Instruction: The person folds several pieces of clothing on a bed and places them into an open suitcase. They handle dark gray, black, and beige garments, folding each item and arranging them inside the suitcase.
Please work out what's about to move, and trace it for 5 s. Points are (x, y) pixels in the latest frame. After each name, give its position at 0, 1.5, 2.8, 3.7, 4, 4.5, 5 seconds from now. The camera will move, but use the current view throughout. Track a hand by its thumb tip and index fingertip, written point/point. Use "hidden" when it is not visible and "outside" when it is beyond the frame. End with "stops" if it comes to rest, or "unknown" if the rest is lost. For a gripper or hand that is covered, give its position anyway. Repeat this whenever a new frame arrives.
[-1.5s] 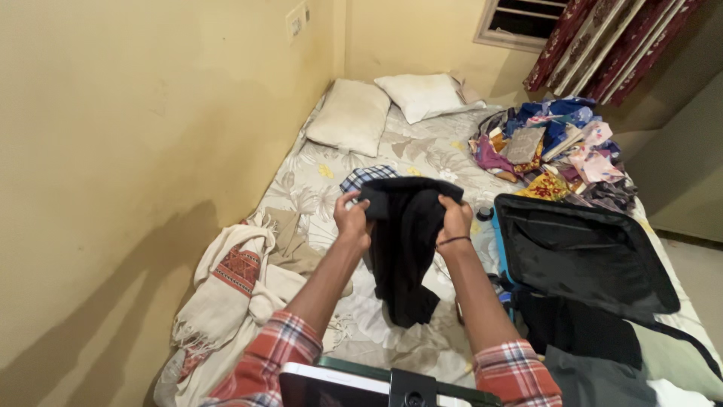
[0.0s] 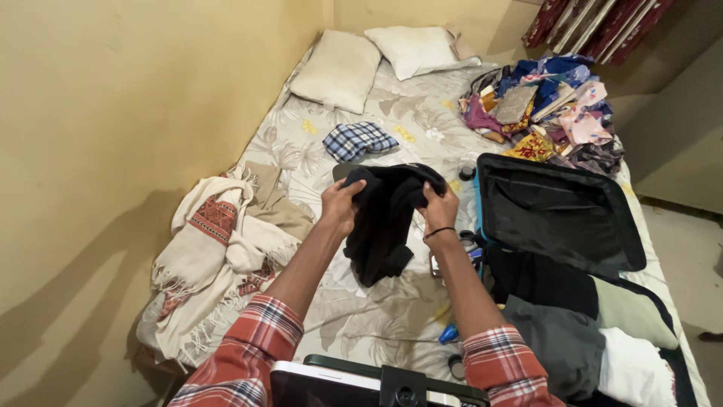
black pants with gray piping: (384, 217) (381, 225) (407, 218) (402, 200) (404, 152) (377, 160) (402, 165)
left hand: (364, 183)/(356, 176) (361, 198)/(372, 187) (376, 185)/(365, 162) (364, 159)/(368, 150) (360, 94)/(366, 78) (348, 89)/(354, 78) (389, 155)/(347, 115)
right hand: (426, 183)/(426, 176) (405, 217)/(414, 176) (439, 182)/(442, 173) (444, 168)/(449, 156) (450, 137)/(476, 107) (382, 206)/(381, 190) (442, 112)/(444, 94)

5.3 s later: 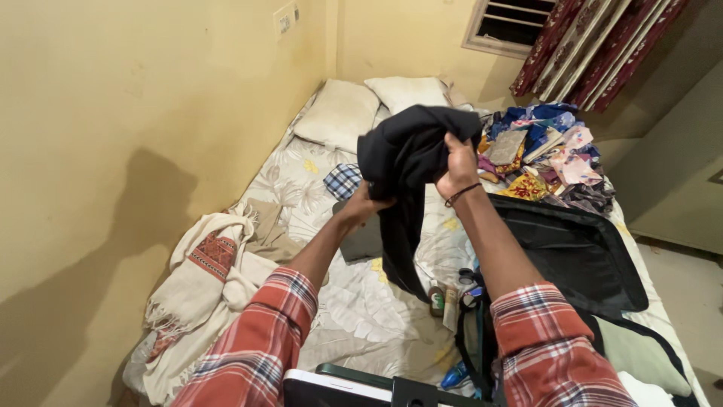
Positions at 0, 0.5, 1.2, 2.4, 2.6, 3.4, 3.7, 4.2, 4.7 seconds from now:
black pants with gray piping: (407, 170) (400, 181) (399, 244) (379, 266) (382, 266) (378, 270) (376, 269) (381, 275) (386, 254)
left hand: (389, 202)/(377, 177) (343, 206)/(351, 193) (351, 208)/(390, 230) (349, 222)/(341, 216) (355, 228)/(348, 201) (355, 227)/(364, 210) (355, 229)/(367, 213) (352, 246)/(351, 218) (355, 199)/(344, 188)
right hand: (445, 132)/(441, 118) (456, 126)/(447, 116) (426, 180)/(418, 175) (421, 218)/(436, 203) (414, 223)/(414, 208) (407, 253)/(404, 202) (413, 244)/(397, 213) (400, 234)/(394, 220) (418, 214)/(409, 214)

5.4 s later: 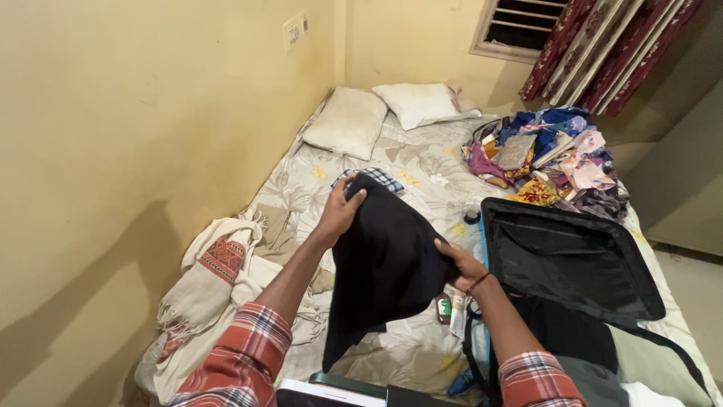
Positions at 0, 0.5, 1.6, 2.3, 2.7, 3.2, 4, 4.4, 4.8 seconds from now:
black pants with gray piping: (384, 258) (391, 248) (374, 251) (415, 243) (378, 238) (375, 218) (389, 248) (391, 238) (395, 260)
left hand: (364, 193)/(355, 176) (359, 215)/(365, 212) (352, 188)/(335, 171) (377, 221)/(379, 246) (380, 217)/(367, 205) (372, 228)/(353, 187) (371, 223)/(370, 209) (352, 218)/(381, 238) (367, 242)/(347, 227)
right hand: (435, 244)/(422, 243) (437, 218)/(438, 208) (414, 250)/(408, 238) (426, 213)/(446, 203) (400, 235)/(411, 223) (366, 229)/(414, 187) (419, 223)/(409, 223) (422, 215)/(400, 220) (417, 223)/(402, 230)

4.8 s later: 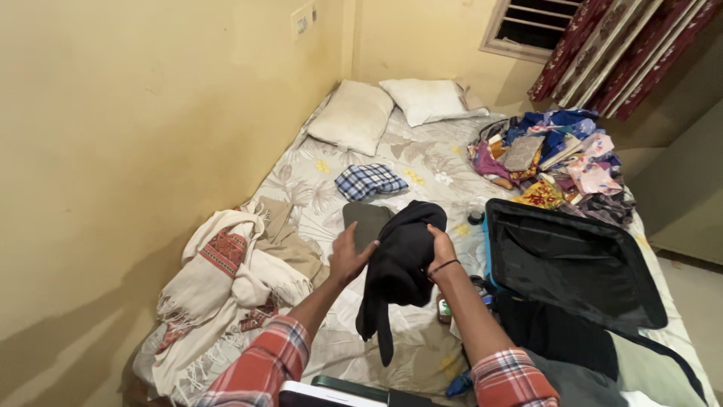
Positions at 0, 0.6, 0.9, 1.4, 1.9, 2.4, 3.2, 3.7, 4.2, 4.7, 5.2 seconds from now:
black pants with gray piping: (401, 260) (389, 260) (393, 264) (394, 260) (399, 255) (400, 250) (389, 222) (403, 246) (393, 249) (406, 242) (412, 246)
left hand: (374, 242)/(353, 225) (352, 209)/(345, 203) (372, 230)/(367, 227) (367, 252)/(364, 257) (369, 242)/(373, 254) (369, 222)/(398, 234) (400, 226)/(394, 198) (390, 231)/(384, 221) (348, 220)/(363, 228) (351, 238)/(342, 254) (347, 203)/(352, 204)
right hand: (425, 224)/(409, 230) (417, 236)/(405, 241) (422, 226)/(404, 234) (420, 221)/(405, 227) (423, 224)/(405, 230) (431, 212)/(405, 219) (394, 225)/(398, 215) (424, 229)/(411, 229) (437, 222)/(417, 224) (442, 217)/(425, 214) (447, 222)/(444, 214)

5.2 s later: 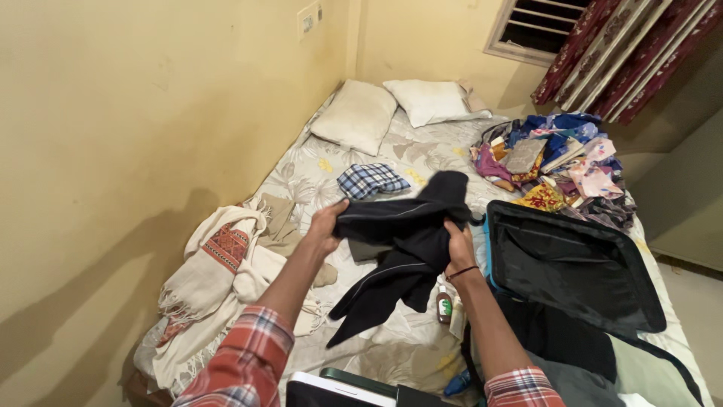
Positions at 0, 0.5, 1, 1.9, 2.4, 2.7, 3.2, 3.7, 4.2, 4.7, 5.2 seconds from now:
black pants with gray piping: (411, 243) (416, 247) (422, 243) (409, 241) (404, 241) (414, 238) (405, 240) (396, 240) (384, 223) (377, 238) (411, 289)
left hand: (347, 199)/(352, 200) (369, 278)/(369, 283) (374, 286)/(374, 274) (369, 210)/(367, 209) (359, 219)/(358, 206) (376, 226)/(357, 207) (361, 208)/(395, 220) (368, 220)/(388, 224) (372, 240)/(373, 220) (344, 239)/(356, 244) (379, 315)/(390, 293)
right hand: (446, 220)/(443, 212) (450, 218)/(450, 208) (453, 219)/(447, 211) (447, 238)/(454, 228) (441, 233)/(425, 228) (447, 227)/(430, 222) (438, 221)/(417, 222) (442, 236)/(413, 235) (428, 235)/(401, 234) (403, 257)/(407, 248) (437, 314)/(442, 307)

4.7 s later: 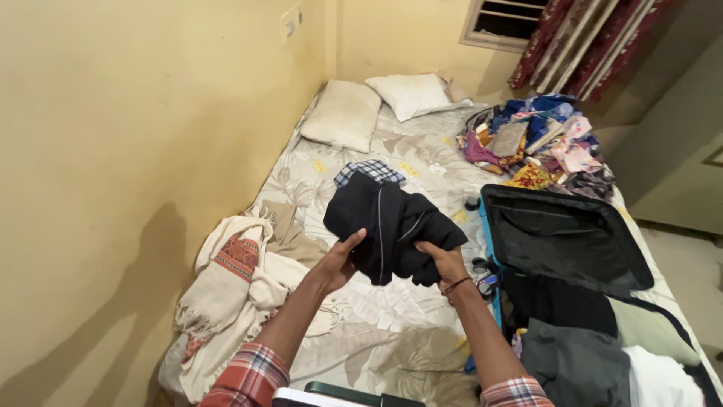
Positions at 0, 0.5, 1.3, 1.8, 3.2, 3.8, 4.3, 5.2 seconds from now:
black pants with gray piping: (392, 228) (429, 274) (527, 328) (595, 355) (697, 382) (662, 385) (695, 381) (678, 379)
left hand: (362, 232)/(372, 236) (402, 301)/(408, 279) (488, 332)/(491, 314) (574, 347)/(566, 334) (653, 372)/(635, 357) (621, 395)/(593, 370) (652, 382)/(656, 345) (652, 406)/(665, 352)
right hand: (418, 244)/(420, 235) (457, 294)/(459, 287) (557, 356)/(561, 349) (643, 397)/(642, 381) outside outside/(712, 398) outside outside/(675, 363)

